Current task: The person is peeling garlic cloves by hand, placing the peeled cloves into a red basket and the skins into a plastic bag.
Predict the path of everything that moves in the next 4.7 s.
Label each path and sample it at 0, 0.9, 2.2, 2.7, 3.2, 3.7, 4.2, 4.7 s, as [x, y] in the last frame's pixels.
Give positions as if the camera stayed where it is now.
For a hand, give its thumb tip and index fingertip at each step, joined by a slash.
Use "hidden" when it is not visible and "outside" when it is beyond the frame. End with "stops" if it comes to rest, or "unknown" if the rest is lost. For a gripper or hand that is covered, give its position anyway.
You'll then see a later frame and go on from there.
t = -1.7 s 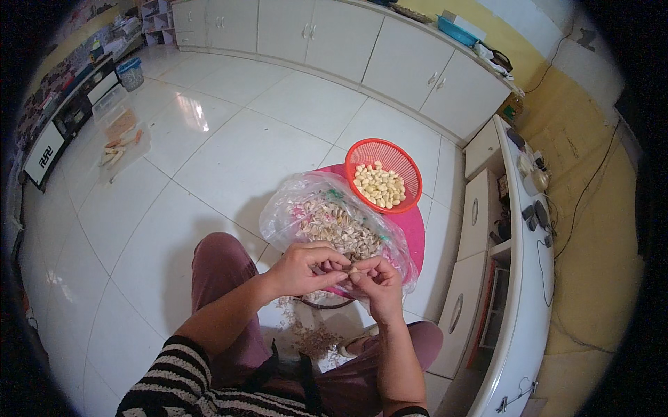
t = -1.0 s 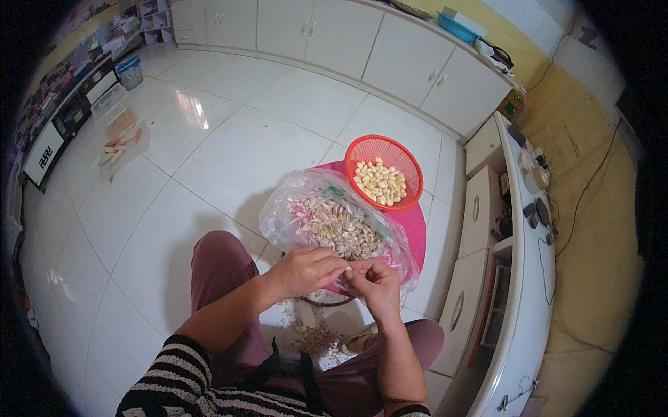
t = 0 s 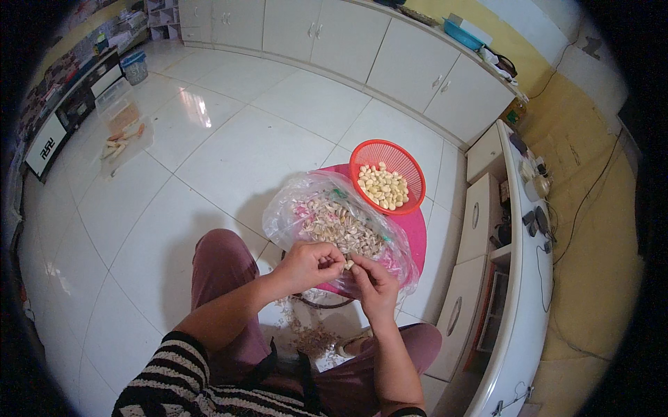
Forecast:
left hand: [340, 266]/[339, 263] [337, 278]/[338, 277] [341, 277]/[340, 271] [343, 279]/[347, 269] [341, 276]/[346, 270] [339, 279]/[341, 273] [339, 272]/[339, 270] [338, 271]/[336, 269]
right hand: [354, 268]/[354, 258] [357, 273]/[351, 261] [353, 279]/[352, 266] [354, 279]/[361, 269] [349, 279]/[357, 273] [347, 280]/[351, 277] [346, 279]/[350, 269] [350, 277]/[353, 268]

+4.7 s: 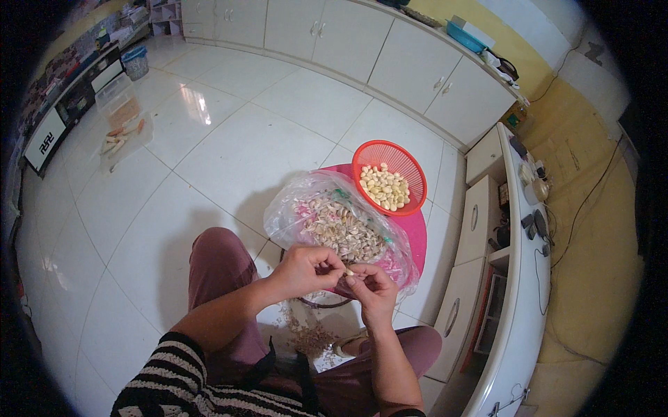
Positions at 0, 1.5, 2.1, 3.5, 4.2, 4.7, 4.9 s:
left hand: [338, 272]/[337, 269] [332, 281]/[334, 277] [344, 277]/[347, 267] [345, 276]/[351, 264] [342, 277]/[348, 271] stops

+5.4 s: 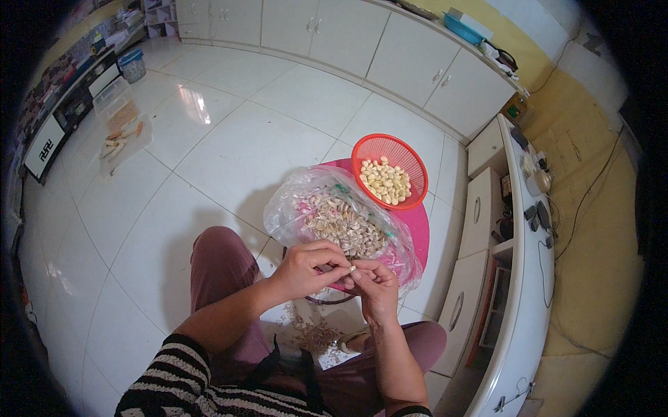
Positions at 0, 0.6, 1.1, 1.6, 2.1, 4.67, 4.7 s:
left hand: [344, 271]/[345, 264] [343, 273]/[347, 267] [343, 272]/[347, 265] [342, 271]/[346, 264] [341, 268]/[343, 264] [341, 282]/[338, 277] [341, 282]/[339, 276]
right hand: [355, 271]/[356, 262] [357, 271]/[357, 263] [358, 271]/[358, 262] [356, 270]/[356, 261] [356, 271]/[354, 262] [355, 304]/[357, 298] [356, 303]/[358, 297]

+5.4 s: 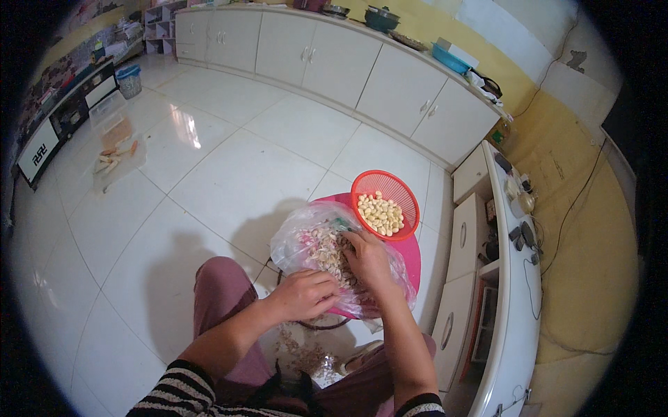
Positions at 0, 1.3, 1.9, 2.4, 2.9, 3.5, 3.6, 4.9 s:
clear plastic bag of garlic: [336, 257] [340, 260] [339, 266] [346, 264] [350, 263] stops
left hand: [335, 299]/[333, 293] [335, 301]/[340, 291] [338, 299]/[341, 293] [355, 313]/[360, 300] [344, 275]/[345, 232] [357, 270]/[352, 233] [351, 263]/[348, 234] [345, 259]/[345, 232]
right hand: [348, 245]/[347, 236] [364, 258]/[371, 253] [382, 258]/[380, 253] [395, 264]/[397, 262] [372, 267]/[368, 249] [386, 264]/[383, 246] [375, 266]/[371, 250] [377, 264]/[377, 254]

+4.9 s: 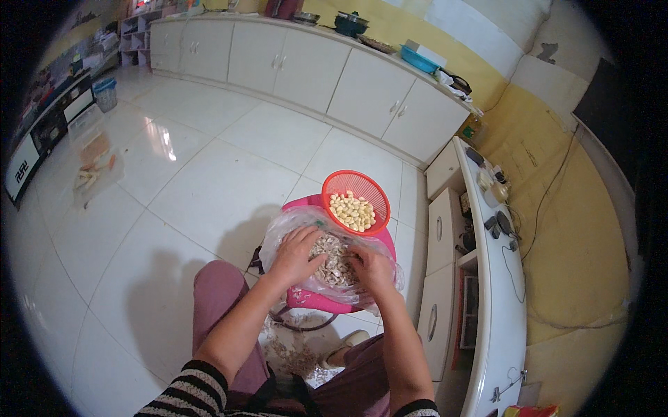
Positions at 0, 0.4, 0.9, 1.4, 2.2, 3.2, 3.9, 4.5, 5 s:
garlic clove with brownish skin: hidden [355, 254] [315, 312] [317, 310] [320, 315] [318, 323] [322, 314] [321, 321] [320, 328]
left hand: [323, 257]/[320, 231] [326, 265]/[330, 250] [314, 316]/[310, 310] [312, 311]/[313, 306] [314, 318]/[315, 311] [314, 322]/[311, 319] [313, 318]/[315, 312] [315, 322]/[314, 316] [314, 330]/[312, 325]
right hand: [353, 260]/[353, 250] [359, 257]/[361, 253] [317, 316]/[317, 305] [314, 317]/[319, 309] [321, 321]/[323, 313] [317, 329]/[319, 321] [331, 320]/[331, 311] [319, 326]/[323, 319] [318, 333]/[323, 326]

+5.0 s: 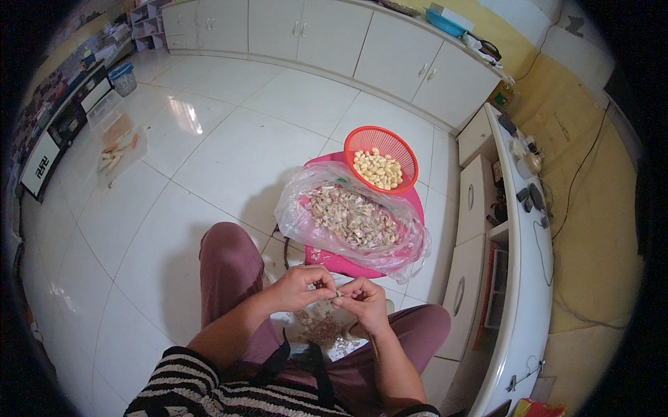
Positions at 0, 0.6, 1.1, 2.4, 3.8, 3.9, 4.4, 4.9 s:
garlic clove with brownish skin: [338, 294] [336, 297] [339, 290] [336, 291] [343, 280] [346, 281] stops
left hand: [331, 296]/[329, 290] [329, 295]/[329, 289] [335, 292]/[335, 283] [332, 290]/[329, 288] [338, 282]/[342, 274] [337, 284]/[342, 277] [339, 288]/[339, 283] [338, 289]/[343, 282]
right hand: [336, 300]/[341, 292] [334, 302]/[341, 296] [337, 295]/[345, 289] [339, 295]/[338, 288] [346, 285]/[342, 285] [351, 282]/[347, 281] stops

